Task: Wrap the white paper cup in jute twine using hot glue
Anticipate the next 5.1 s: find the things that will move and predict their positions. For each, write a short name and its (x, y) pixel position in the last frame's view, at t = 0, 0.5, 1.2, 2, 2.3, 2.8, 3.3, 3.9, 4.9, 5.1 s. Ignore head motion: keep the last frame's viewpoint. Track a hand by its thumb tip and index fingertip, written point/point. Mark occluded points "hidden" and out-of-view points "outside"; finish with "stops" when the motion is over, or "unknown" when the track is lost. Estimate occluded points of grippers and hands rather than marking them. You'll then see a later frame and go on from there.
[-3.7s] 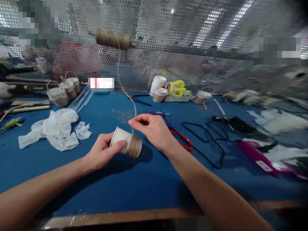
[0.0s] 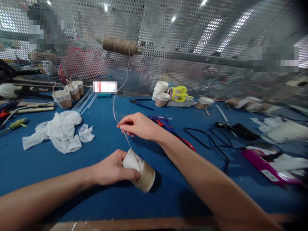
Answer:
white paper cup partly wrapped in twine: (139, 171) (128, 146) (125, 146) (124, 140) (123, 139) (123, 139) (123, 138) (123, 139) stops
blue hot glue gun: (161, 121) (161, 121) (161, 121) (164, 131) (161, 141) (162, 144) (162, 146) (163, 149) (166, 148) (166, 147)
jute twine strand: (115, 103) (122, 97) stops
left hand: (140, 179)/(143, 179) (130, 147)/(132, 145) (129, 139)/(128, 146) (124, 138)/(125, 147) (125, 140)/(127, 146) (125, 139)/(129, 144) (123, 135)/(128, 139) (124, 135)/(130, 141) (124, 137)/(127, 144) (124, 137)/(126, 145)
right hand: (120, 129)/(115, 131) (145, 123)/(143, 126) (153, 122)/(152, 123) (156, 142)/(154, 141) (151, 148)/(152, 152) (153, 151)/(151, 155) unknown

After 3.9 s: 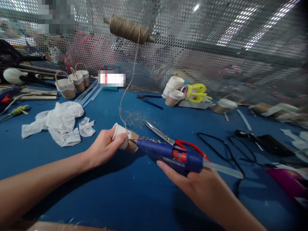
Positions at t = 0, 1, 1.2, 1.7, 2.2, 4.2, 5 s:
white paper cup partly wrapped in twine: (126, 138) (127, 140) (127, 139) (127, 140) (126, 140) (129, 144) (130, 145)
blue hot glue gun: (172, 155) (176, 155) (176, 155) (176, 155) (174, 158) (181, 154) (180, 155)
left hand: (127, 134)/(133, 140) (127, 136)/(130, 144) (126, 136)/(129, 146) (127, 135)/(130, 143) (127, 135)/(128, 144) (127, 146)/(122, 158) (126, 147)/(119, 159)
right hand: (165, 167)/(157, 165) (180, 168)/(159, 163) (177, 166)/(157, 162) (181, 167)/(157, 163) (168, 162)/(162, 165) (173, 163)/(166, 169) unknown

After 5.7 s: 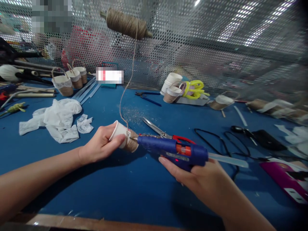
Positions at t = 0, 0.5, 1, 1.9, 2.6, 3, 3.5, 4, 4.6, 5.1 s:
white paper cup partly wrapped in twine: (124, 137) (124, 136) (126, 138) (131, 142) (133, 152) (131, 152) (132, 153) (132, 153) (128, 134) (130, 125)
blue hot glue gun: (174, 151) (172, 154) (175, 144) (158, 115) (172, 119) stops
jute twine strand: (127, 85) (127, 85) (127, 85) (127, 85) (134, 91) (129, 92) (128, 91) (127, 91) (125, 83) (131, 77)
left hand: (123, 134)/(127, 144) (125, 133)/(128, 141) (124, 137)/(124, 148) (129, 148)/(125, 158) (131, 145)/(132, 155) (128, 145)/(133, 154) (126, 147)/(124, 162) (124, 151)/(118, 168) (123, 137)/(132, 140) (111, 112)/(111, 116)
right hand: (172, 165)/(155, 161) (166, 167)/(152, 162) (166, 152)/(164, 159) (161, 113)/(157, 121) (145, 123)/(146, 127) (142, 124)/(144, 129) (139, 127)/(140, 134) (133, 133)/(136, 140) (138, 131)/(133, 129) (136, 130)/(139, 117)

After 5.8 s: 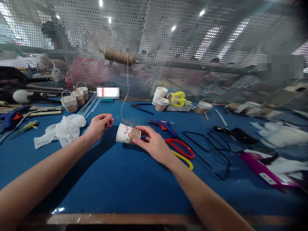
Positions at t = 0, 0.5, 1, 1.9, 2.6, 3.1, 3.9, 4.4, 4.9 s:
white paper cup partly wrapped in twine: (128, 135) (130, 134) (130, 135) (131, 135) (130, 135) (128, 134) (132, 148) (129, 148) (127, 139)
jute twine strand: (127, 96) (127, 96) (127, 96) (127, 96) (127, 96) (127, 96) (127, 96) (123, 100) (120, 99)
left hand: (113, 116)/(111, 117) (116, 126)/(115, 128) (118, 128)/(113, 128) (119, 129)/(116, 131) (119, 125)/(117, 127) (118, 125)/(118, 125) (133, 150)/(132, 147) (129, 140)/(128, 148) (126, 135)/(127, 140)
right hand: (134, 138)/(135, 127) (136, 140)/(137, 128) (136, 141)/(136, 129) (137, 141)/(137, 128) (136, 141)/(137, 129) (134, 140)/(136, 128) (140, 131)/(129, 134) (155, 120)/(154, 118) (163, 124)/(165, 119)

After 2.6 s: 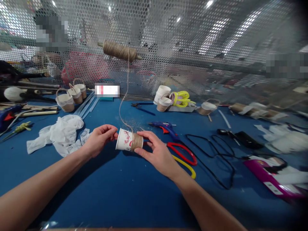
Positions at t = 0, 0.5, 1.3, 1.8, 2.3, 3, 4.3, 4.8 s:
white paper cup partly wrapped in twine: (129, 141) (128, 139) (131, 156) (128, 156) (126, 145) stops
blue hot glue gun: (165, 127) (165, 127) (165, 127) (165, 127) (164, 124) (154, 152) (152, 155) (155, 150)
jute twine strand: (126, 94) (126, 94) (126, 94) (122, 101) (120, 100) (120, 99) stops
left hand: (117, 129)/(116, 132) (117, 129)/(116, 129) (133, 159)/(131, 155) (128, 147)/(127, 155) (125, 141)/(127, 146) (124, 139)/(126, 145) (125, 139)/(124, 146) (124, 141)/(124, 148)
right hand: (136, 148)/(137, 134) (134, 146)/(136, 133) (140, 139)/(128, 140) (157, 124)/(156, 120) (165, 127)/(167, 121) (151, 157)/(156, 162) (155, 161)/(149, 166) (152, 156)/(152, 160)

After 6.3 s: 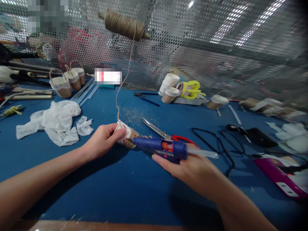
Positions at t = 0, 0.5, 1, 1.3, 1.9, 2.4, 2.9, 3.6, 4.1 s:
blue hot glue gun: (162, 148) (164, 138) (163, 145) (165, 143) (164, 138) (164, 138) (161, 146) (166, 140) (164, 132)
right hand: (169, 154)/(155, 157) (156, 147)/(163, 156) (160, 151)/(155, 155) (162, 151)/(154, 154) (155, 146)/(165, 158) (156, 147)/(161, 156) (165, 156)/(153, 157) (157, 147)/(161, 155) (156, 141)/(164, 154)

